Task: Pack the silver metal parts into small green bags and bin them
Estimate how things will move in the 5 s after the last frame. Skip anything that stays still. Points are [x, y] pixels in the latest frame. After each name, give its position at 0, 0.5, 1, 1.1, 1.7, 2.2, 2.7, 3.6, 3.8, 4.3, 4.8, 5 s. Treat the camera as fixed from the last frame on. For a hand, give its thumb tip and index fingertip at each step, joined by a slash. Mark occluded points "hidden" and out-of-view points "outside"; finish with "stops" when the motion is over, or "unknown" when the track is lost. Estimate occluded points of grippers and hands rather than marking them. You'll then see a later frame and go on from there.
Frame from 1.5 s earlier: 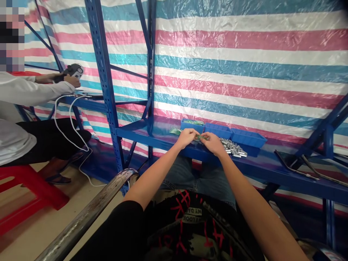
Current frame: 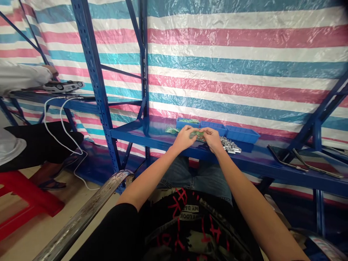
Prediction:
small green bag: [197, 134] [185, 112] hidden hidden hidden hidden hidden hidden hidden hidden hidden hidden
small green bag: hidden hidden hidden hidden [196, 132] [190, 132] [191, 135] [191, 135] [191, 136] [190, 135] [189, 134] [190, 137]
left hand: [196, 137]/[199, 132] [183, 113]/[184, 114] [190, 124]/[187, 118] [189, 124]/[187, 117] [189, 134]/[187, 132] [187, 133]/[185, 135] [188, 136]/[186, 138] [187, 138]/[187, 140] [186, 139]/[187, 139] [188, 131]/[189, 135] [185, 134]/[186, 128] [187, 135]/[187, 129]
right hand: [202, 132]/[199, 133] [196, 132]/[196, 130] [195, 135]/[195, 133] [195, 138]/[195, 133] [199, 131]/[196, 130] [190, 133]/[192, 132] [192, 134]/[194, 134] [189, 139]/[193, 136] [190, 138]/[194, 137] [191, 138]/[194, 135] [194, 133]/[192, 126] [191, 134]/[191, 133]

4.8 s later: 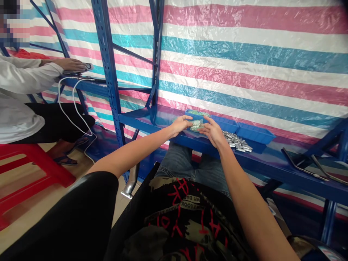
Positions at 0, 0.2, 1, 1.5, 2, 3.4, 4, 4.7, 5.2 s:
small green bag: [196, 125] [197, 128] [197, 128] [197, 125] [211, 108] hidden hidden hidden hidden
left hand: [192, 125]/[194, 120] [195, 127]/[195, 121] [195, 126]/[195, 124] [192, 125]/[192, 122] [193, 126]/[194, 126] [199, 133]/[198, 130] [199, 145]/[200, 136] [193, 127]/[195, 124] [195, 122]/[196, 124]
right hand: [203, 125]/[201, 117] [199, 125]/[199, 125] [201, 130]/[198, 127] [202, 125]/[203, 120] [215, 109]/[213, 104] unknown

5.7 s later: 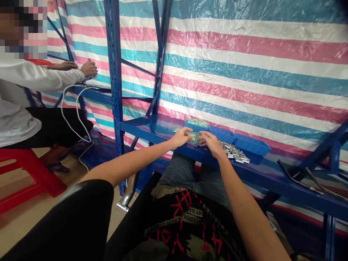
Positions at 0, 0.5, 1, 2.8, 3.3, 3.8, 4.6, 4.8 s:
small green bag: hidden hidden hidden [178, 129] [178, 129] [178, 129] [176, 123] [184, 110]
left hand: [192, 137]/[193, 131] [194, 130]/[194, 134] [197, 138]/[194, 139] [184, 151]/[187, 145] [136, 215]/[146, 200] unknown
right hand: [201, 135]/[199, 133] [201, 139]/[203, 137] [203, 143]/[201, 141] [211, 141]/[212, 133] [230, 172]/[230, 166] [229, 162]/[232, 165] [233, 160]/[234, 161] [231, 160]/[232, 161]

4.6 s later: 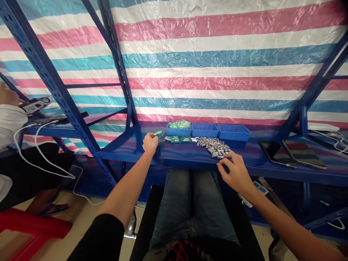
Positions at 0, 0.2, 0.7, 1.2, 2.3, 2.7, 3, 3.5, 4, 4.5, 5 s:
small green bag: [158, 134] [162, 119] [173, 119] [186, 129] [178, 132] [181, 125] [178, 127] hidden hidden hidden hidden
small green bag: hidden hidden hidden hidden hidden hidden hidden hidden [165, 136] [166, 142] [166, 143]
left hand: [156, 137]/[155, 135] [160, 124]/[160, 122] [172, 121]/[172, 119] [180, 132]/[186, 130] [173, 134]/[174, 133] [170, 136]/[172, 136] [171, 137]/[172, 138] [172, 141]/[172, 138] [162, 139]/[162, 133] [163, 144]/[162, 137] [167, 144]/[166, 146]
right hand: [218, 164]/[220, 164] [216, 165]/[218, 165] [205, 151]/[204, 151] [189, 128]/[192, 126] [182, 130]/[182, 129] [185, 125]/[181, 124] [182, 126]/[178, 124] [176, 131]/[178, 131] [174, 147]/[174, 144] [167, 146]/[169, 145] [168, 145]/[169, 145]

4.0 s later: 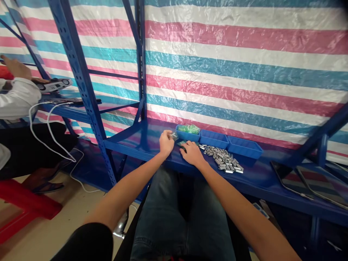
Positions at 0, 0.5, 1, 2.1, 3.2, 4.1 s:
small green bag: [174, 136] [175, 143] stops
left hand: [171, 139]/[172, 133] [172, 144]/[172, 137] [176, 145]/[175, 147] [175, 145]/[172, 144] [174, 145]/[177, 151] [171, 147]/[173, 146]
right hand: [182, 149]/[181, 147] [176, 147]/[177, 147] [178, 146]/[178, 146] [182, 147]/[179, 142] [181, 149]/[182, 148] [186, 140]/[180, 143]

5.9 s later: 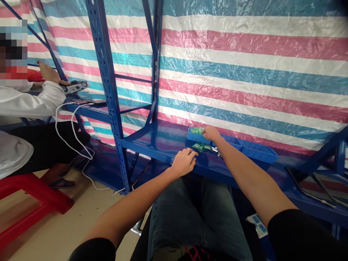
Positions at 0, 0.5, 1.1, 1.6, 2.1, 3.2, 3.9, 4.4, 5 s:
small green bag: [206, 147] [206, 147] [206, 147] [211, 143] [204, 150] [203, 150] [205, 150] stops
left hand: [195, 159]/[197, 156] [197, 159]/[198, 157] [198, 160]/[198, 158] [195, 154]/[197, 153] [196, 151]/[195, 154] [196, 151]/[197, 149] [194, 152]/[199, 153] [200, 147]/[201, 155] [199, 152]/[201, 151]
right hand: [199, 133]/[203, 132] [198, 132]/[202, 132] [208, 148]/[206, 146] [211, 145]/[209, 143] [202, 153]/[202, 151] [200, 153]/[200, 152] [207, 149]/[204, 145] [207, 154]/[208, 154] [205, 153]/[204, 150]

